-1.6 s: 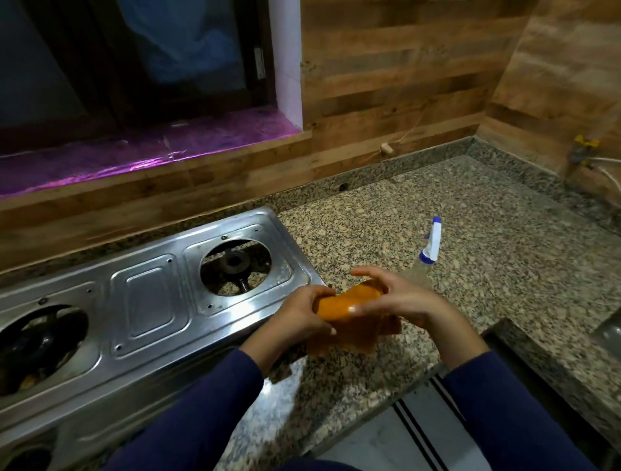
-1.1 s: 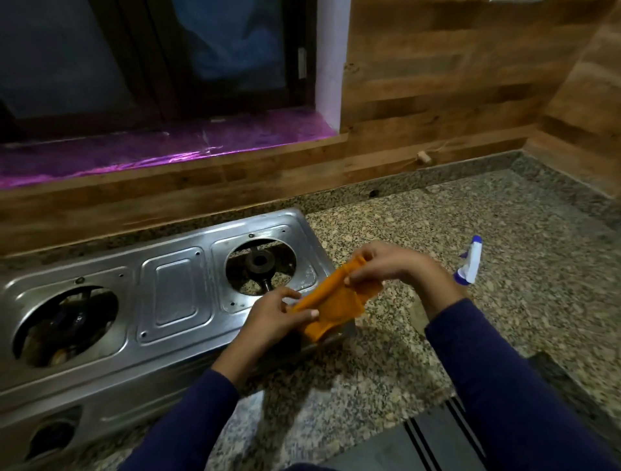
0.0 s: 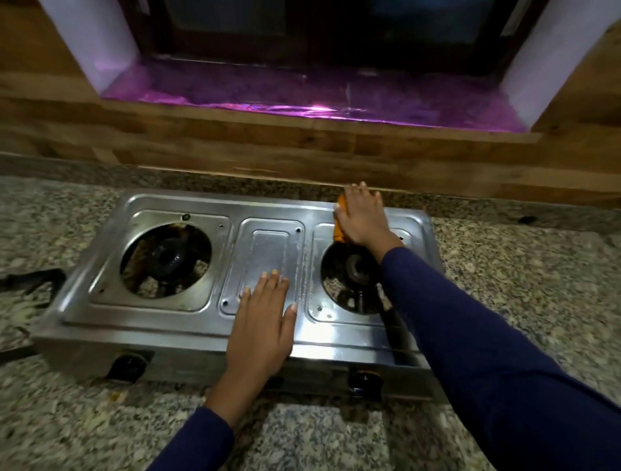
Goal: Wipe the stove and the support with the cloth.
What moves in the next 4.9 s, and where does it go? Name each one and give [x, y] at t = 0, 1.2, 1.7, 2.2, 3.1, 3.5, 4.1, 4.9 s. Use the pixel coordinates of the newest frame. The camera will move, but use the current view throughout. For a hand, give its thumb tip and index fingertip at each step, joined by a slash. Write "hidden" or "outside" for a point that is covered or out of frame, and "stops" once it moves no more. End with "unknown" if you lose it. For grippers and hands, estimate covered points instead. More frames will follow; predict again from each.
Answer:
orange cloth: [342, 218] [246, 275] [222, 201] [105, 238] [116, 299] [81, 297] [248, 208] [106, 233]
left hand: [292, 304]/[287, 278] [121, 312]/[137, 282] [55, 304]/[60, 266] outside/[30, 256] outside/[64, 242] outside/[49, 235] [53, 285]/[71, 252] outside
right hand: [337, 206]/[350, 188] [218, 274]/[251, 250] [199, 194]/[221, 182] [75, 252]/[98, 221] [81, 328]/[116, 289] [50, 338]/[84, 302] [229, 209]/[255, 193] [64, 262]/[80, 222]

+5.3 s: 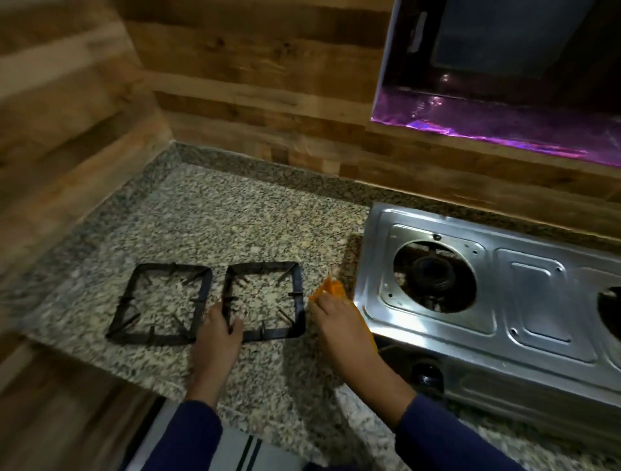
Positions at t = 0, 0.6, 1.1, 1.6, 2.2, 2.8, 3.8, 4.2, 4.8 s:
orange cloth: [332, 296] [291, 333] [283, 338] [314, 305] [324, 275] [295, 272] [222, 279] [272, 341] outside
black square pan support: [264, 301] [269, 302] [259, 311] [250, 293] [253, 335] [253, 330] [279, 313] [302, 323] outside
left hand: [239, 314]/[218, 304] [247, 285]/[242, 314] [214, 294]/[239, 313] [155, 309]/[222, 338] [133, 368]/[224, 394] [154, 352]/[223, 370] [188, 297]/[222, 311] [237, 298]/[259, 298] [614, 333]/[599, 402]
right hand: [322, 336]/[314, 317] [298, 327]/[295, 297] [310, 375]/[289, 335] [362, 342]/[344, 302] [328, 280]/[322, 237] [297, 257]/[298, 219] [245, 325]/[201, 304] [311, 420]/[269, 394] outside

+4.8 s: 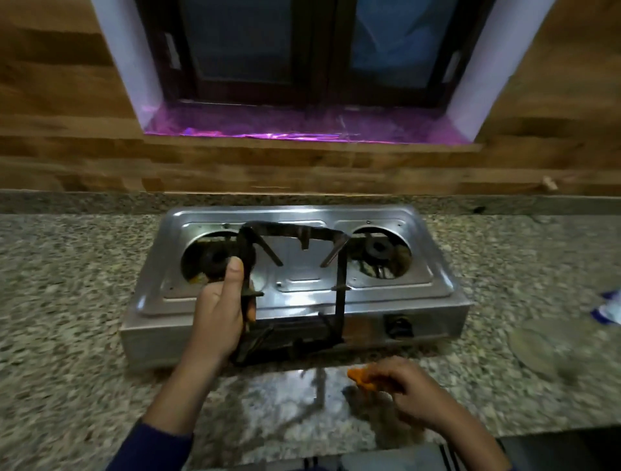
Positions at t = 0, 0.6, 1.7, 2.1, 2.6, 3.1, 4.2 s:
orange cloth: [367, 379] [403, 386] [403, 386] [403, 386] [394, 386] [274, 385] [10, 384]
black square pan support: [292, 291] [406, 266] [383, 251] [380, 251] [380, 251] [380, 251] hidden
left hand: [234, 261]/[252, 315] [363, 236]/[384, 263] [354, 246]/[355, 244] [353, 245]/[351, 243] [375, 291]/[373, 282] [195, 315]/[200, 305] outside
right hand: [390, 396]/[357, 380] [457, 289]/[457, 283] [423, 259]/[429, 262] [417, 266]/[423, 268] [408, 395]/[400, 372] [269, 385]/[254, 370] outside

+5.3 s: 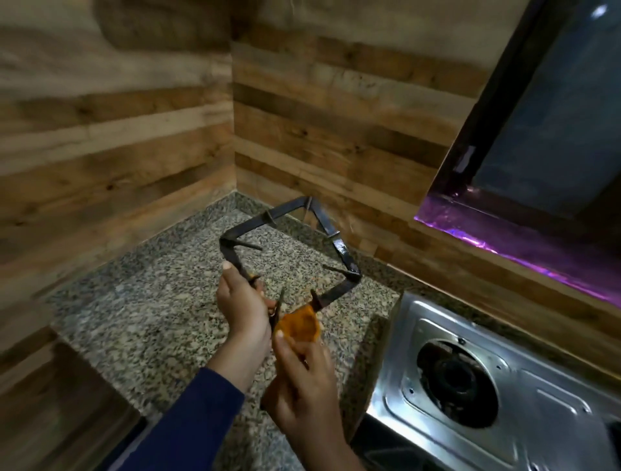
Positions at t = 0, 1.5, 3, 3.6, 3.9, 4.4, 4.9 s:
orange cloth: [299, 328] [277, 251] [325, 306] [370, 295] [344, 258] [305, 218] [274, 344]
black square pan support: [289, 260] [306, 333] [305, 323] [289, 286] [277, 274] [270, 301] [261, 268]
left hand: [223, 264]/[247, 272] [247, 290]/[263, 315] [250, 289]/[269, 308] [211, 273]/[236, 292] [163, 260]/[194, 251] [219, 264]/[222, 301] [187, 265]/[210, 289]
right hand: [286, 377]/[275, 330] [285, 276]/[276, 246] [338, 294]/[333, 274] [339, 274]/[344, 266] [316, 260]/[322, 251] [284, 222]/[291, 207] [276, 375]/[260, 345]

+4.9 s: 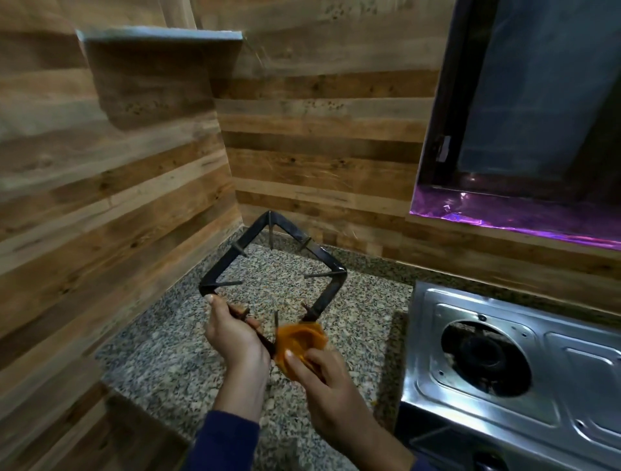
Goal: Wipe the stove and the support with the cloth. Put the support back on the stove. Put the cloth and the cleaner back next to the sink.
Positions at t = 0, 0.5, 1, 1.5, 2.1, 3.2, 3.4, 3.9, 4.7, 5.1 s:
orange cloth: [299, 348] [335, 325] outside outside outside outside outside outside outside outside
black square pan support: [273, 282] [289, 303] [355, 336] [464, 366] [466, 360] [467, 346] [467, 346] [467, 346] [467, 346] hidden
left hand: [210, 293]/[234, 309] [230, 302]/[250, 319] [310, 327]/[330, 346] [438, 345]/[443, 350] [456, 356]/[456, 358] [476, 404]/[474, 398] outside outside unknown
right hand: [306, 375]/[286, 350] [348, 348]/[333, 323] outside/[469, 469] [564, 389]/[570, 382] [542, 340]/[544, 336] [556, 408]/[546, 392] outside outside outside outside

